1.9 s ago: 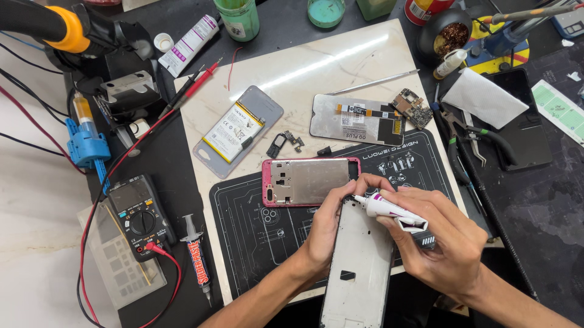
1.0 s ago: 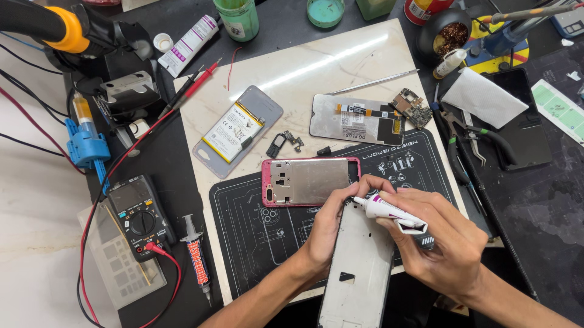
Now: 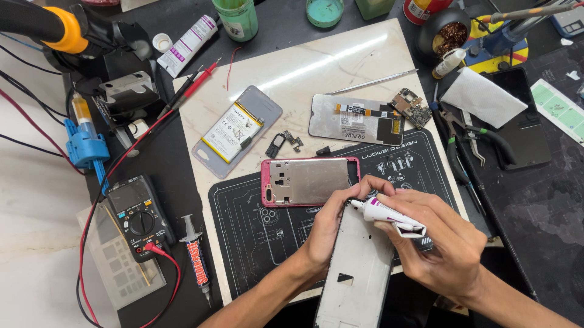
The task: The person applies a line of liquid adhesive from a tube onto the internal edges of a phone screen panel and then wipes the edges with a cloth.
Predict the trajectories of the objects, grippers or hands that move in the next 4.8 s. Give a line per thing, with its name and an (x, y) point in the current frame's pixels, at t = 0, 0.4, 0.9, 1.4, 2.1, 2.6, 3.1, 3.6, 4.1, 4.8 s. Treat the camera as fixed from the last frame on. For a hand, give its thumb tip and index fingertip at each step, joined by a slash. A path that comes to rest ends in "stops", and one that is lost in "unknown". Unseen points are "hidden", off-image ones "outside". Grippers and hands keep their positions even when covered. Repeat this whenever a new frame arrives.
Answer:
crumpled white and purple glue tube: (388, 214) (390, 213) (389, 214) (389, 216) (388, 217) (387, 222) (387, 221) (386, 224) (385, 227) (384, 229)
right hand: (378, 223)/(388, 198) (381, 221)/(392, 196) (380, 221)/(389, 198) (379, 224)/(388, 201) (377, 226)/(385, 202) (377, 229)/(384, 204) (375, 228)/(382, 204) (375, 231)/(382, 204) (373, 233)/(379, 208) (372, 234)/(378, 211)

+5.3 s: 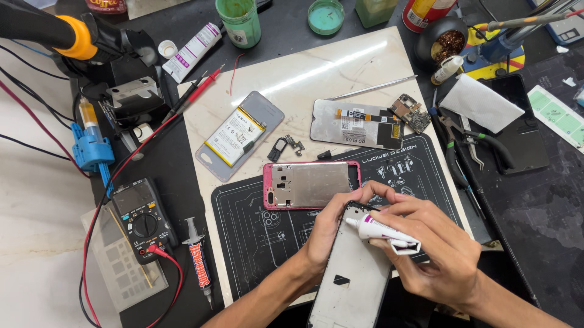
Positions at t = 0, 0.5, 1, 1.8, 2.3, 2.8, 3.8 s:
grey phone panel with black rim: (353, 271) (354, 270) (346, 245) (361, 221) (381, 212) (384, 223) (385, 225)
crumpled white and purple glue tube: (383, 232) (398, 221) (412, 185) (406, 224) (455, 183) (382, 237) (378, 238)
left hand: (360, 187)/(394, 201) (360, 184)/(391, 202) (312, 170)/(354, 168) (319, 159)/(373, 141) (327, 160)/(387, 167) (338, 172)/(395, 187) (342, 174)/(399, 191)
right hand: (372, 238)/(377, 215) (385, 227)/(391, 202) (423, 189)/(399, 182) (411, 233)/(395, 230) (454, 201)/(434, 180) (375, 242)/(375, 212) (371, 243)/(371, 217)

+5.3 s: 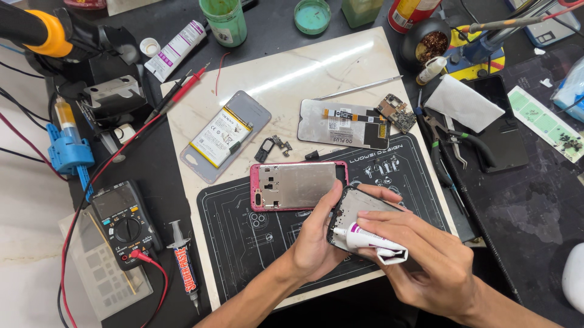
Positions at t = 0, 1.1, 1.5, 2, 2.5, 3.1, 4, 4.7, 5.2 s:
crumpled white and purple glue tube: (370, 241) (373, 238) (374, 236) (375, 235) (376, 233) (377, 231) stops
right hand: (366, 247)/(366, 218) (365, 246)/(370, 216) (369, 242)/(370, 216) (369, 241)/(371, 215) (371, 239)/(375, 215) (370, 238)/(375, 212) stops

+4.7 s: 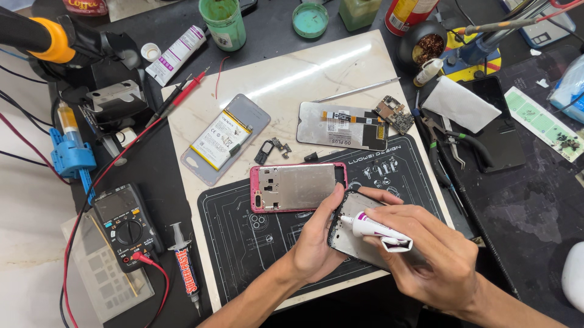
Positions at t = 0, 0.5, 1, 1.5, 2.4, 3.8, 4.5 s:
left hand: (339, 184)/(392, 199) (338, 184)/(391, 198) (337, 186)/(389, 201) (335, 190)/(381, 202) stops
right hand: (368, 237)/(374, 211) (369, 238)/(374, 210) (371, 233)/(373, 214) (371, 230)/(375, 211) (371, 230)/(377, 206) (373, 229)/(380, 203) (373, 228)/(381, 201)

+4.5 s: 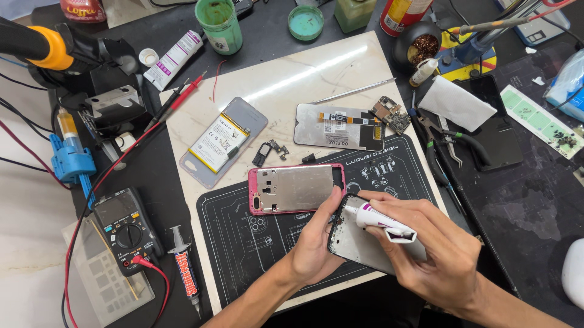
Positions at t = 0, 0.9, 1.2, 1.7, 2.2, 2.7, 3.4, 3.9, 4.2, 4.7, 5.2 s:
grey phone panel with black rim: (378, 235) (378, 236) (380, 237) (367, 233) (329, 219) (355, 224) (359, 231) (361, 238) stops
crumpled white and purple glue tube: (381, 220) (382, 218) (384, 215) (388, 220) (376, 213) (345, 239) (342, 248) (342, 255) stops
left hand: (333, 193)/(379, 203) (333, 193)/(380, 203) (335, 193)/(383, 208) (313, 193)/(366, 190) (283, 191)/(318, 192) (317, 201)/(370, 180) (337, 199)/(374, 186) (345, 198)/(385, 192) stops
right hand: (369, 227)/(376, 200) (372, 224)/(378, 203) (374, 220)/(382, 196) (378, 232)/(376, 204) (371, 231)/(367, 201) (342, 251)/(337, 220) (348, 254)/(337, 227) (348, 260)/(337, 233) (343, 263)/(334, 235) (348, 267)/(335, 238) (350, 266)/(335, 238)

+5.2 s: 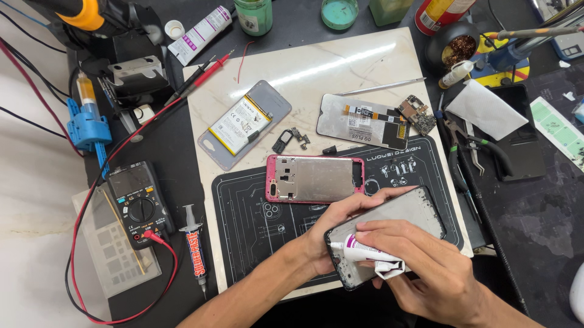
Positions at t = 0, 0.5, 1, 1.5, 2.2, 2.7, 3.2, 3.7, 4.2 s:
crumpled white and purple glue tube: (369, 252) (367, 250) (366, 250) (367, 249) (369, 248) (374, 249) (372, 248) (373, 249) (378, 260)
left hand: (375, 194)/(415, 191) (376, 194)/(414, 191) (375, 194)/(414, 192) (377, 195)/(414, 193) (375, 196)/(411, 193) (372, 191)/(402, 183) (372, 190)/(403, 182) (373, 191)/(404, 182) (359, 192)/(393, 173)
right hand: (374, 261)/(365, 231) (372, 260)/(364, 228) (370, 260)/(363, 229) (370, 260)/(365, 228) (374, 258)/(367, 227) (371, 255)/(371, 229) (369, 255)/(367, 226) (371, 256)/(369, 228) (373, 264)/(375, 240)

